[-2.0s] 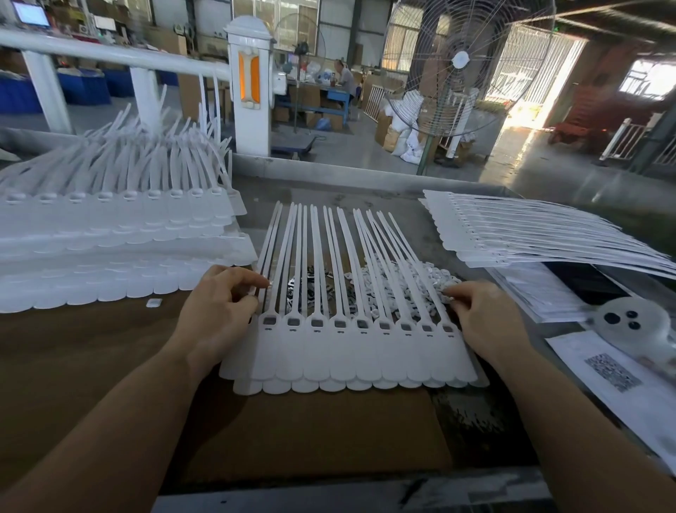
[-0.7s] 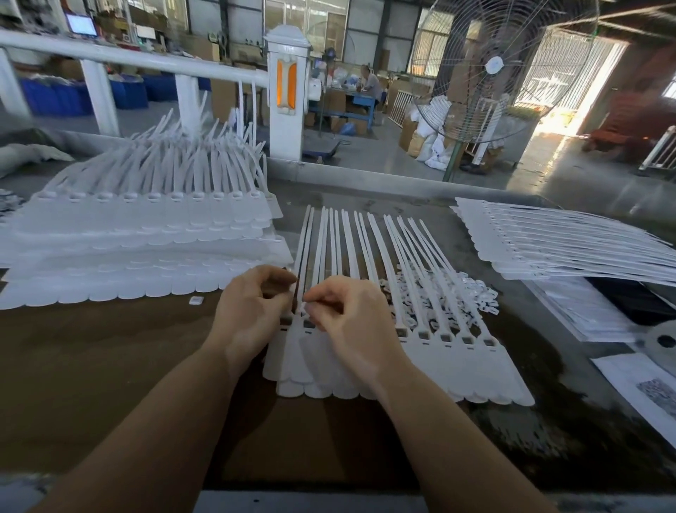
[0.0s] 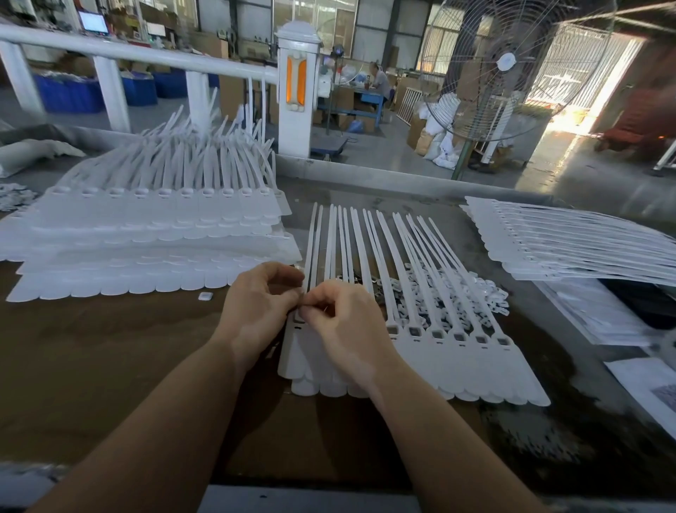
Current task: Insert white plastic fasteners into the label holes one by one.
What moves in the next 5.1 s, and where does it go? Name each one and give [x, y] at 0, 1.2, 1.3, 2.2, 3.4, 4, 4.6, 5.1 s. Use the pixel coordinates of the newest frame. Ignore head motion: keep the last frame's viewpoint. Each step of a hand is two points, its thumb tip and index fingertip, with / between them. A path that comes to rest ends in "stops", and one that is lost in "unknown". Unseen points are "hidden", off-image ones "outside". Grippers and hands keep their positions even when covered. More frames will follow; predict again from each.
small white plastic fastener: hidden hidden hidden hidden hidden hidden [396, 278] [330, 305]
right hand: [299, 303]/[294, 300] [312, 325]/[300, 321] [339, 303]/[323, 293] [421, 283]/[418, 281] [421, 275]/[416, 277] [420, 291]/[411, 287] [399, 272]/[394, 265] [332, 303]/[322, 296]

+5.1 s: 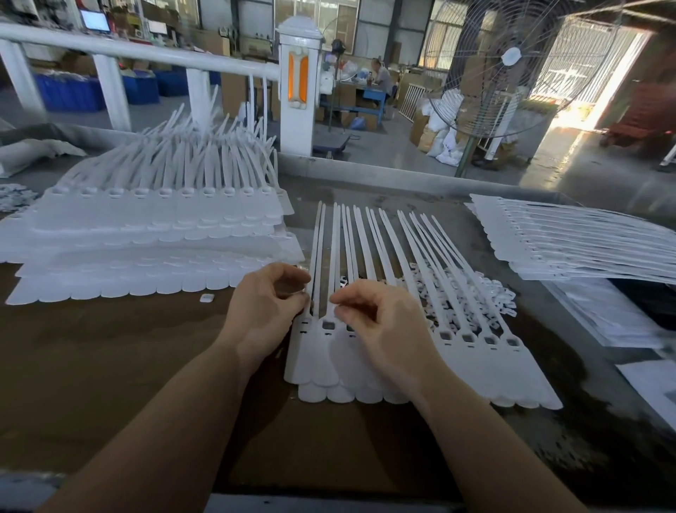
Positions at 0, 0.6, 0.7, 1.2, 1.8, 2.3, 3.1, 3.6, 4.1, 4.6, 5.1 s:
small white plastic fastener: [334, 307] [323, 319] [324, 319] [327, 323] stops
small white plastic fastener: hidden hidden hidden hidden hidden hidden hidden hidden [359, 297] [348, 317] [352, 322]
right hand: [336, 305]/[326, 298] [327, 314]/[320, 312] [327, 316]/[322, 312] [342, 327]/[326, 321] [343, 327]/[327, 329] [361, 308]/[349, 306] [451, 295]/[431, 288] [444, 263]/[442, 261] [365, 289]/[354, 282] [353, 311]/[344, 306] [356, 316]/[352, 317]

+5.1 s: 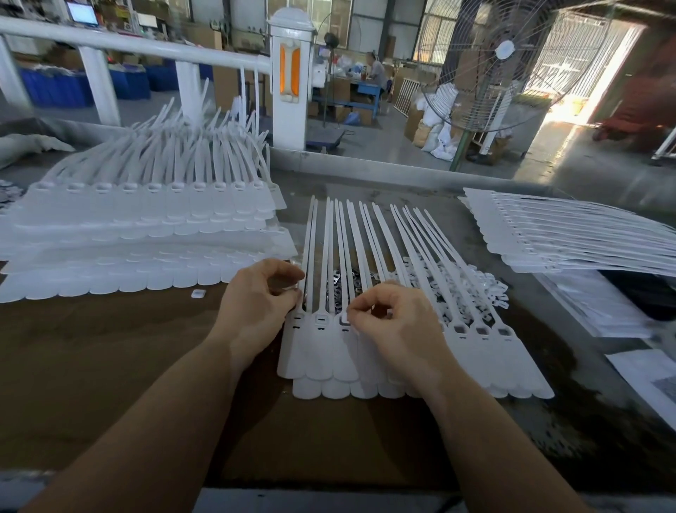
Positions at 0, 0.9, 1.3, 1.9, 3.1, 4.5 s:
right hand: [348, 310]/[344, 311] [351, 305]/[347, 309] [359, 297]/[343, 283] [353, 302]/[345, 300] [345, 310]/[337, 308] [384, 297]/[370, 298]

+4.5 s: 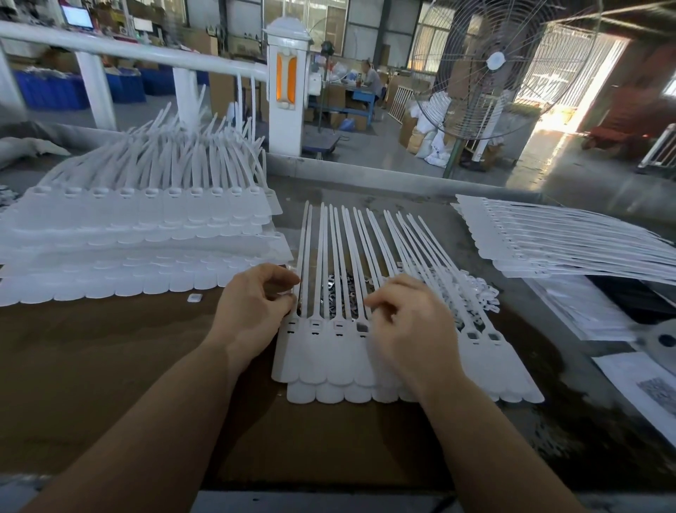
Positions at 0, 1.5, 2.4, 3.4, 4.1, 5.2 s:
small white plastic fastener: hidden [427, 276] [373, 302] [364, 321] stops
right hand: [378, 301]/[364, 302] [426, 271]/[426, 269] [377, 300]/[366, 294] [364, 317]/[360, 317] [387, 321]/[374, 331] [471, 293]/[448, 278]

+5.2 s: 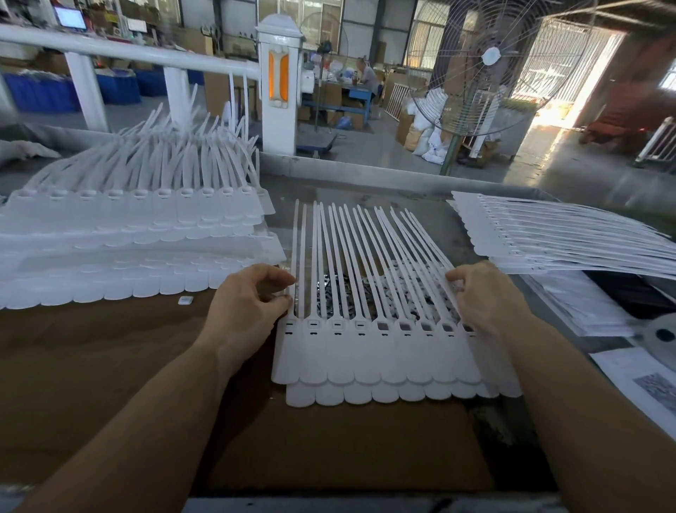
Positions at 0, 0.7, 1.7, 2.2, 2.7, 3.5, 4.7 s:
small white plastic fastener: hidden hidden [371, 308] [379, 321] stops
right hand: [467, 290]/[444, 276] [461, 277]/[459, 274] [376, 298]/[369, 298] [385, 308]/[377, 310] [381, 309]/[376, 312] [385, 308]/[379, 313] [408, 318]/[379, 319]

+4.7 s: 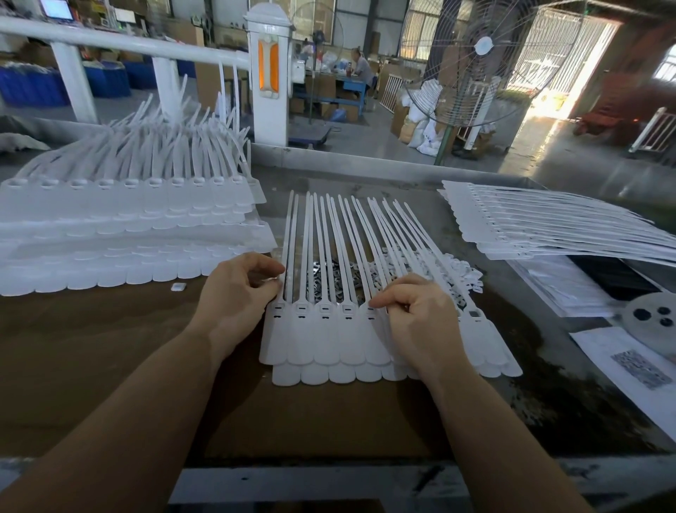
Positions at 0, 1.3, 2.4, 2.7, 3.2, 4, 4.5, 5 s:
right hand: [395, 301]/[368, 303] [388, 312]/[376, 320] [439, 275]/[423, 268] [431, 281]/[411, 265] [416, 286]/[400, 278] [391, 294]/[384, 287] [414, 287]/[403, 277] [423, 291]/[405, 283]

